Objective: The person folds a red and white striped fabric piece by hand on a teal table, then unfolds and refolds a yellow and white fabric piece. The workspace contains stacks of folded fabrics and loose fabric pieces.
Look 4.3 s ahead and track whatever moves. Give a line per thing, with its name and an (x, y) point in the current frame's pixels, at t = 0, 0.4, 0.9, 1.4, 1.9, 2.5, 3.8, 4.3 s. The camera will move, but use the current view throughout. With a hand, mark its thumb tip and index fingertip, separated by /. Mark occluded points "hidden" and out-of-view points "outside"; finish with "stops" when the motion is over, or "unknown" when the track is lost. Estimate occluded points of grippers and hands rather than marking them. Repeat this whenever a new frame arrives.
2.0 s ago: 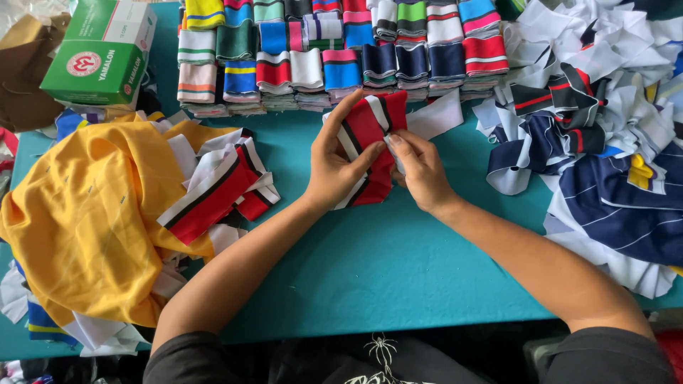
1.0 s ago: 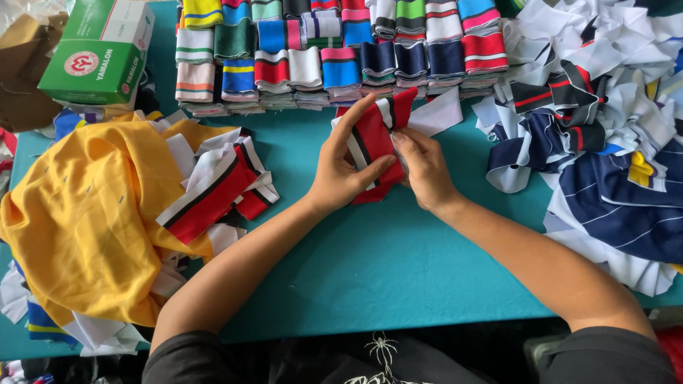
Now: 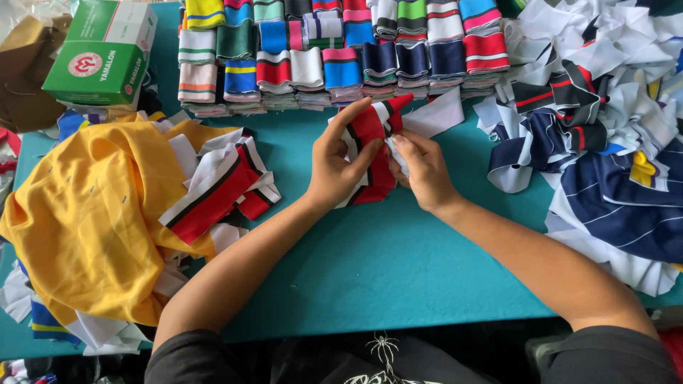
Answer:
red, white and black striped fabric strip: (368, 135) (373, 135) (375, 137) (376, 138) (377, 141) (373, 133) (380, 146) (385, 148)
left hand: (377, 140)/(363, 97) (390, 153)/(368, 96) (395, 158)/(370, 97) (397, 163)/(373, 97) (399, 162)/(380, 99) (389, 148)/(370, 95) (399, 165)/(380, 103) (403, 173)/(385, 105)

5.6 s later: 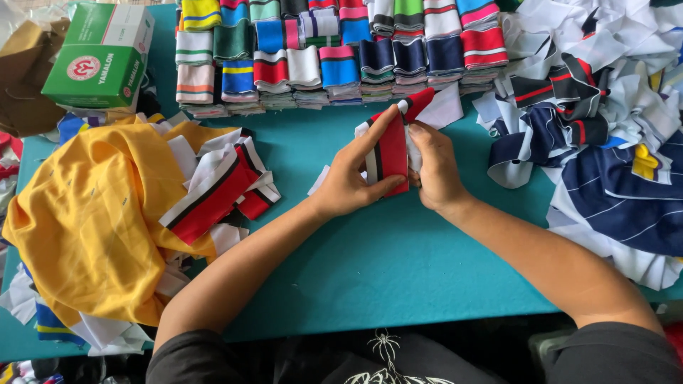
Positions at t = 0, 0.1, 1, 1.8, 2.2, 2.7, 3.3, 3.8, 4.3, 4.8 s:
red, white and black striped fabric strip: (391, 149) (390, 150) (366, 136) (351, 140) (366, 147) (366, 146) (358, 147) (362, 148) (362, 145) (336, 120)
white thread snips: (413, 150) (413, 151) (426, 108) (403, 133) (455, 131) (496, 116) (486, 95) (405, 112) (405, 108) (384, 123)
left hand: (404, 179)/(391, 109) (405, 179)/(391, 110) (369, 157)/(368, 87) (350, 135)/(349, 140) (360, 122)/(352, 139) (353, 146)/(338, 160) (376, 153)/(363, 156) (373, 138)/(357, 159) (343, 125)/(350, 137) (340, 119)/(304, 78)
right hand: (411, 125)/(405, 152) (411, 125)/(405, 152) (404, 126)/(405, 121) (386, 162)/(373, 135) (437, 157)/(424, 157) (477, 143)/(488, 150) (456, 127)/(451, 95) (377, 123)/(388, 120) (375, 116)/(390, 108) (381, 120)/(372, 125)

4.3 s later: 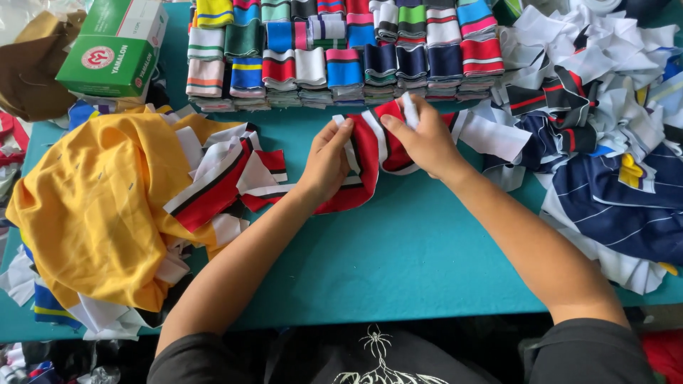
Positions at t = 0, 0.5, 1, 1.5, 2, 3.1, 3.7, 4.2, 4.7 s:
red, white and black striped fabric strip: (365, 144) (342, 117) (350, 118) (363, 118) (366, 121) (374, 131) (349, 139) (350, 139) (357, 140)
white thread snips: (409, 110) (388, 121) (384, 149) (390, 141) (392, 142) (399, 141) (399, 129) (441, 111) (391, 136)
left hand: (348, 123)/(354, 135) (346, 116)/(314, 75) (360, 122)/(347, 78) (377, 132)/(354, 75) (379, 135)/(353, 74) (390, 148)/(370, 85) (349, 113)/(338, 89) (339, 114)/(358, 106) (351, 116)/(366, 105)
right hand: (379, 116)/(394, 109) (387, 117)/(377, 122) (384, 131)/(373, 160) (393, 121)/(384, 155) (395, 122)/(386, 152) (401, 117)/(396, 150) (370, 131)/(388, 134) (447, 125)/(451, 109) (395, 145)/(401, 133)

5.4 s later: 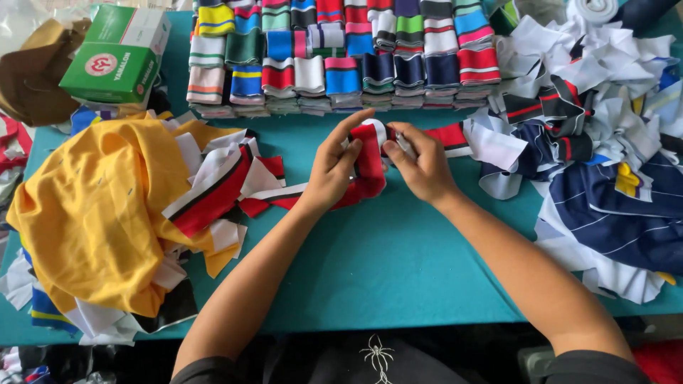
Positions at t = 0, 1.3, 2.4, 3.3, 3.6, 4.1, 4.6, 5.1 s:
red, white and black striped fabric strip: (368, 158) (361, 146) (359, 140) (364, 142) (366, 144) (367, 145) (366, 144) (355, 150)
white thread snips: (404, 144) (414, 142) (386, 161) (390, 160) (391, 160) (390, 162) (392, 162) (424, 136)
left hand: (357, 140)/(370, 109) (359, 144)/(355, 104) (363, 145)/(354, 95) (378, 149)/(351, 94) (383, 155)/(357, 99) (383, 155)/(357, 98) (373, 152)/(356, 101) (332, 130)/(335, 109)
right hand: (385, 145)/(383, 131) (400, 150)/(398, 130) (388, 147)/(373, 162) (391, 143)/(385, 170) (390, 142)/(391, 173) (389, 144)/(391, 174) (392, 139)/(386, 170) (431, 140)/(427, 131)

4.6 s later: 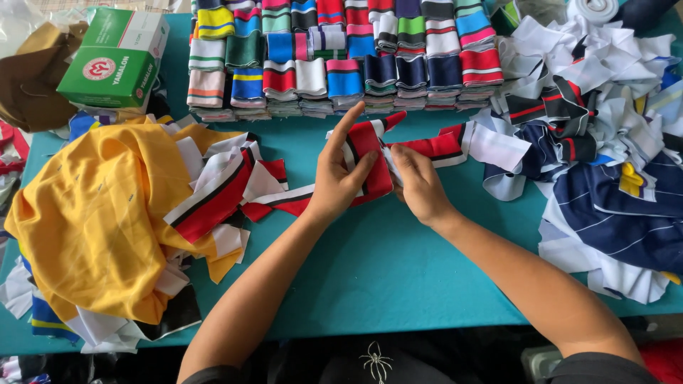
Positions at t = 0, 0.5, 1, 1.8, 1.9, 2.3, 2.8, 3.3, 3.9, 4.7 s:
red, white and black striped fabric strip: (366, 146) (354, 152) (366, 167) (382, 159) (377, 157) (365, 161) (360, 162) (358, 145) (366, 145) (369, 150)
white thread snips: (392, 163) (424, 137) (399, 159) (426, 138) (423, 139) (404, 146) (414, 144) (387, 167) (392, 164) (394, 164)
left hand: (373, 154)/(356, 103) (332, 132)/(334, 111) (357, 144)/(363, 129) (381, 156)/(384, 157) (381, 154)/(377, 159) (348, 127)/(355, 149) (354, 144)/(312, 93) (355, 144)/(326, 93) (375, 154)/(349, 101) (379, 157)/(356, 102)
right hand: (392, 140)/(386, 172) (430, 141)/(426, 132) (396, 166)/(395, 154) (397, 136)/(398, 131) (395, 138)/(393, 131) (375, 153)/(375, 133) (390, 144)/(392, 125) (394, 150)/(378, 176) (392, 144)/(390, 177) (396, 144)/(394, 177)

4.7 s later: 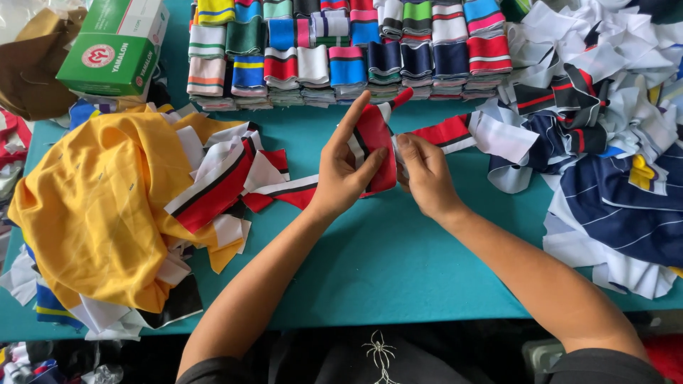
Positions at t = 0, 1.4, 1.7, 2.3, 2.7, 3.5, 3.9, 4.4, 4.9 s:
red, white and black striped fabric strip: (375, 141) (374, 139) (378, 141) (384, 144) (385, 146) (391, 152) stops
white thread snips: (399, 156) (397, 156) (400, 155) (402, 153) (404, 154) (409, 151) (411, 151) stops
left hand: (384, 148)/(362, 91) (383, 147)/(365, 99) (393, 152)/(373, 100) (396, 156)/(379, 103) (398, 157)/(380, 102) (402, 165)/(388, 108) (406, 167)/(395, 111) stops
right hand: (402, 135)/(400, 168) (399, 134)/(398, 168) (405, 133)/(404, 166) (402, 127)/(400, 162) (403, 131)/(397, 163) (413, 130)/(395, 155) (413, 128)/(396, 154) (417, 124)/(403, 152) (417, 119)/(408, 154)

